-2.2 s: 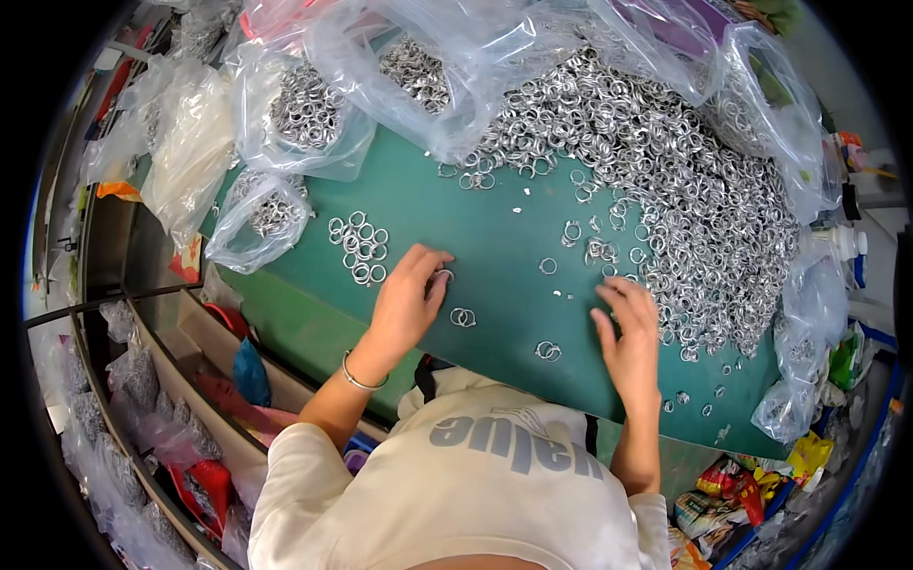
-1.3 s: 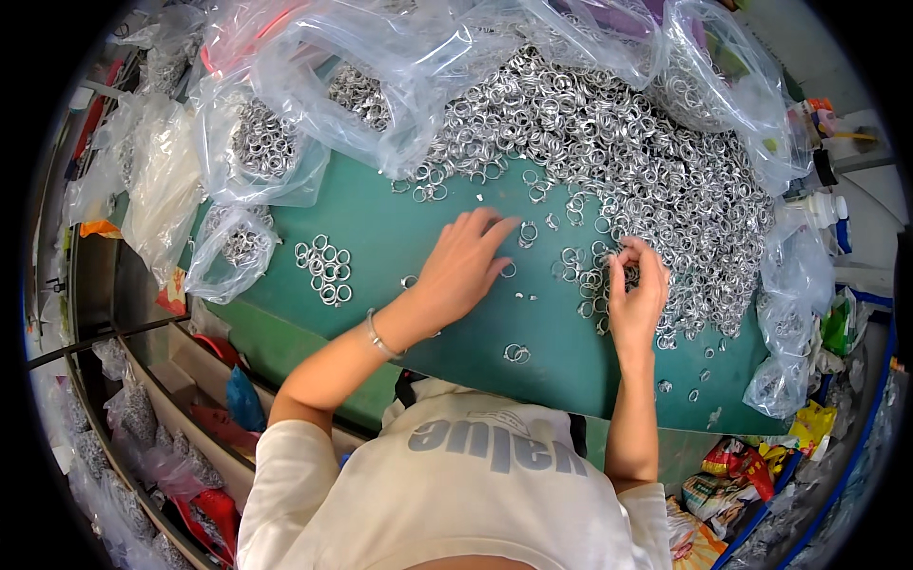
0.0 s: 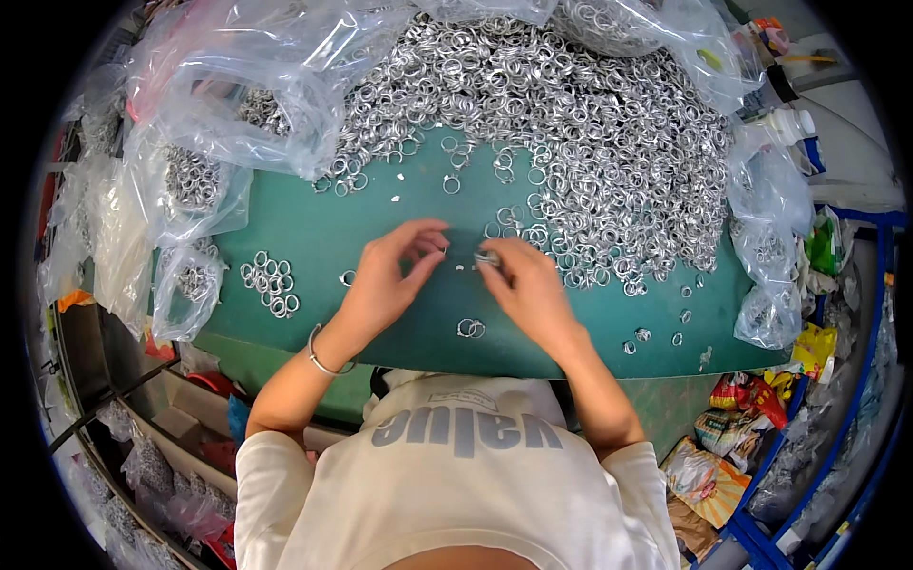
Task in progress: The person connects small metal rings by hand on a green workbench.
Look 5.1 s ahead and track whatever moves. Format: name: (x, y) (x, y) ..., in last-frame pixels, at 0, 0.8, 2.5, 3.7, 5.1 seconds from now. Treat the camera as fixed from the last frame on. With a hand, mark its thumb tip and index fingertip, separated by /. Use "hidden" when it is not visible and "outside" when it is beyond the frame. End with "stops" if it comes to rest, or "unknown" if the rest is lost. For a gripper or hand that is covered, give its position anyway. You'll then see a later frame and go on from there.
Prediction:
single silver ring: (348, 278) (348, 278) (348, 278) (364, 298) (328, 304)
small clump of silver rings: (486, 259) (635, 343) (646, 348) stops
left hand: (437, 261)/(444, 232) (461, 338)/(471, 317) (439, 354)/(434, 325) (364, 300)/(360, 282) (304, 284)/(290, 256)
right hand: (487, 269)/(488, 248) (620, 348)/(645, 328) (498, 340)/(498, 316) (472, 263)/(469, 251) (431, 300)/(427, 285)

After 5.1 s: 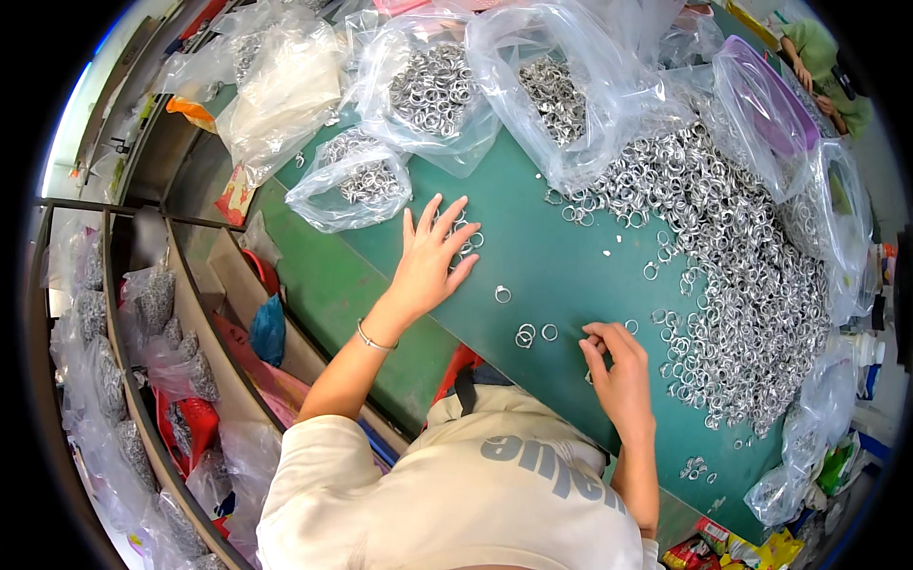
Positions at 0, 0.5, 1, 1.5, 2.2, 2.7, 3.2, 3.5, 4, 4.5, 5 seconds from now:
small group of silver rings: (462, 237) (464, 220) (457, 206) (461, 196) stops
left hand: (469, 258)/(476, 228) (480, 230)/(469, 206) (444, 244)/(443, 205) (505, 253)/(525, 222) (587, 256)/(603, 210) (581, 284)/(608, 249) (586, 263)/(616, 245) (609, 223)/(622, 213) (557, 263)/(575, 261) (496, 234)/(515, 217) (593, 266)/(607, 246)
right hand: (585, 344)/(590, 330) (606, 347)/(608, 337) (657, 354)/(659, 344) (654, 295)/(676, 269) (595, 263)/(605, 227) (680, 279)/(683, 272) (629, 254)/(633, 249) (674, 262)/(678, 248) (580, 288)/(582, 265) (653, 248)/(654, 243) (654, 244)/(661, 246)

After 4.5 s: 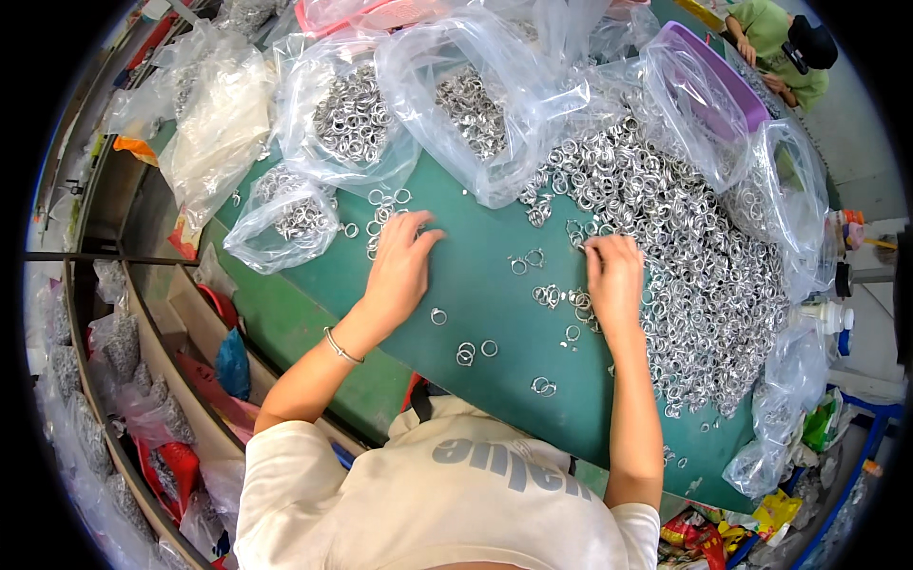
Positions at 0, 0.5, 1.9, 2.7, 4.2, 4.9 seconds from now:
left hand: (429, 255)/(445, 236) (530, 274)/(543, 253) (560, 296)/(583, 280) (548, 242)/(570, 216) (534, 265)/(554, 239) (397, 238)/(416, 219)
right hand: (591, 249)/(591, 244) (591, 245)/(599, 246) (583, 316)/(602, 280) (577, 283)/(582, 279) (599, 313)/(590, 295) (557, 334)/(558, 319)

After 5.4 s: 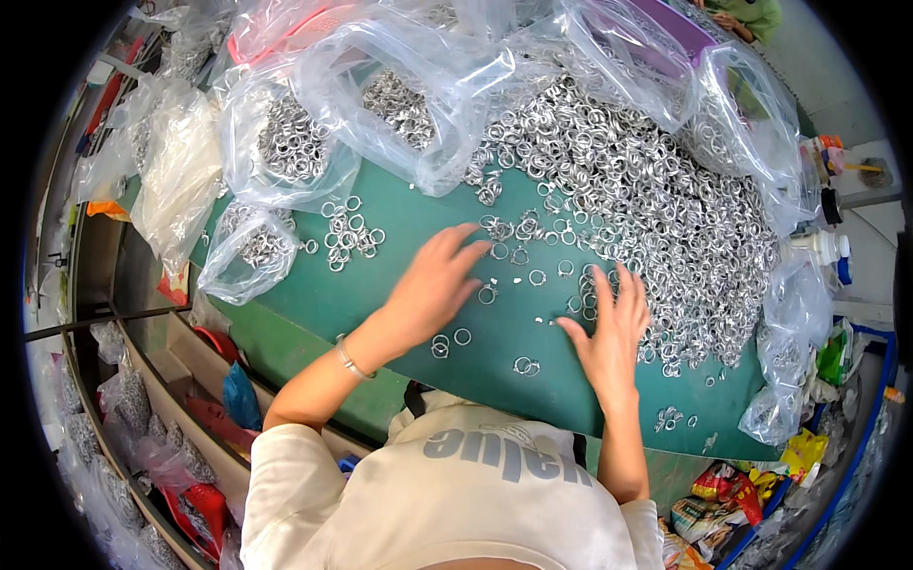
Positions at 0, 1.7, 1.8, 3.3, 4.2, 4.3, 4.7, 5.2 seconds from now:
handful of silver rings: hidden hidden hidden hidden hidden hidden (657, 313) (625, 336)
left hand: (472, 281)/(484, 244) (553, 276)/(561, 276) (557, 277)/(564, 276) (555, 316)/(561, 291) (564, 298)/(573, 287) (563, 292)/(569, 283) (535, 270)/(541, 262) (535, 307)/(539, 288)
right hand: (574, 315)/(603, 277) (641, 311)/(650, 301) (652, 315)/(664, 302) (586, 307)/(595, 291) (615, 301)/(631, 303) (620, 307)/(636, 311) (640, 305)/(641, 312) (616, 318)/(607, 317)

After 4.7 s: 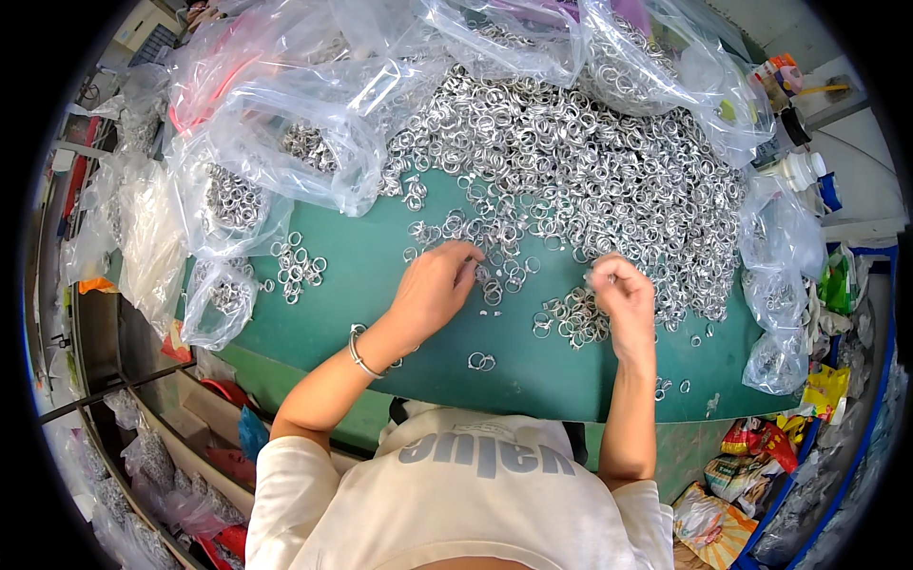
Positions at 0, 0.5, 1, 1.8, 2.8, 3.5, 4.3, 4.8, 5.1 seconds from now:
handful of silver rings: (611, 281) (584, 311) (555, 304) hidden hidden (631, 288) (614, 301) (603, 308) (610, 311)
handful of silver rings: hidden hidden (461, 274) hidden hidden hidden hidden (496, 286) (503, 284)
left hand: (473, 264)/(478, 255) (485, 300)/(484, 281) (466, 277)/(469, 267) (528, 255)/(567, 229) (504, 281)/(504, 258) (505, 255)/(509, 247) (535, 289)/(528, 276) (516, 281)/(525, 269) (510, 313)/(516, 289)
right hand: (590, 275)/(593, 282) (569, 294)/(563, 295) (529, 293)/(521, 296) (594, 276)/(600, 235) (583, 266)/(590, 262) (629, 250)/(629, 268) (589, 292)/(579, 300) (573, 298)/(577, 293) (613, 279)/(606, 290)

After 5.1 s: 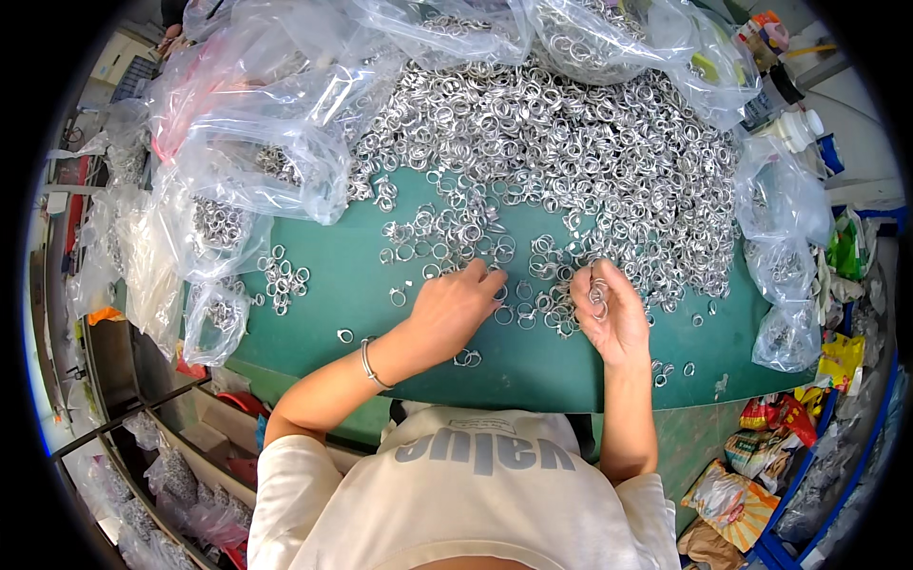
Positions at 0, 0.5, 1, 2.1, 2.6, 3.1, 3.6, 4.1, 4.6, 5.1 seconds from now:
handful of silver rings: (598, 296) hidden hidden (586, 323) hidden hidden hidden hidden hidden (642, 286)
handful of silver rings: (482, 277) (494, 273) hidden (483, 276) hidden hidden hidden hidden (538, 248) (523, 249)
left hand: (496, 305)/(500, 280) (500, 294)/(510, 275) (501, 286)/(497, 311) (510, 286)/(513, 274) (513, 288)/(524, 267) (526, 247)/(531, 225) (525, 260)/(531, 248) (534, 272)/(530, 264) (551, 252)/(554, 240) (556, 258)/(562, 252)
right hand: (599, 262)/(592, 274) (613, 279)/(596, 294) (573, 280)/(581, 281) (561, 314)/(572, 302) (593, 290)/(601, 274) (563, 301)/(561, 279) (595, 306)/(583, 276) (598, 265)/(602, 256) (568, 269)/(573, 263) (667, 251)/(652, 261)

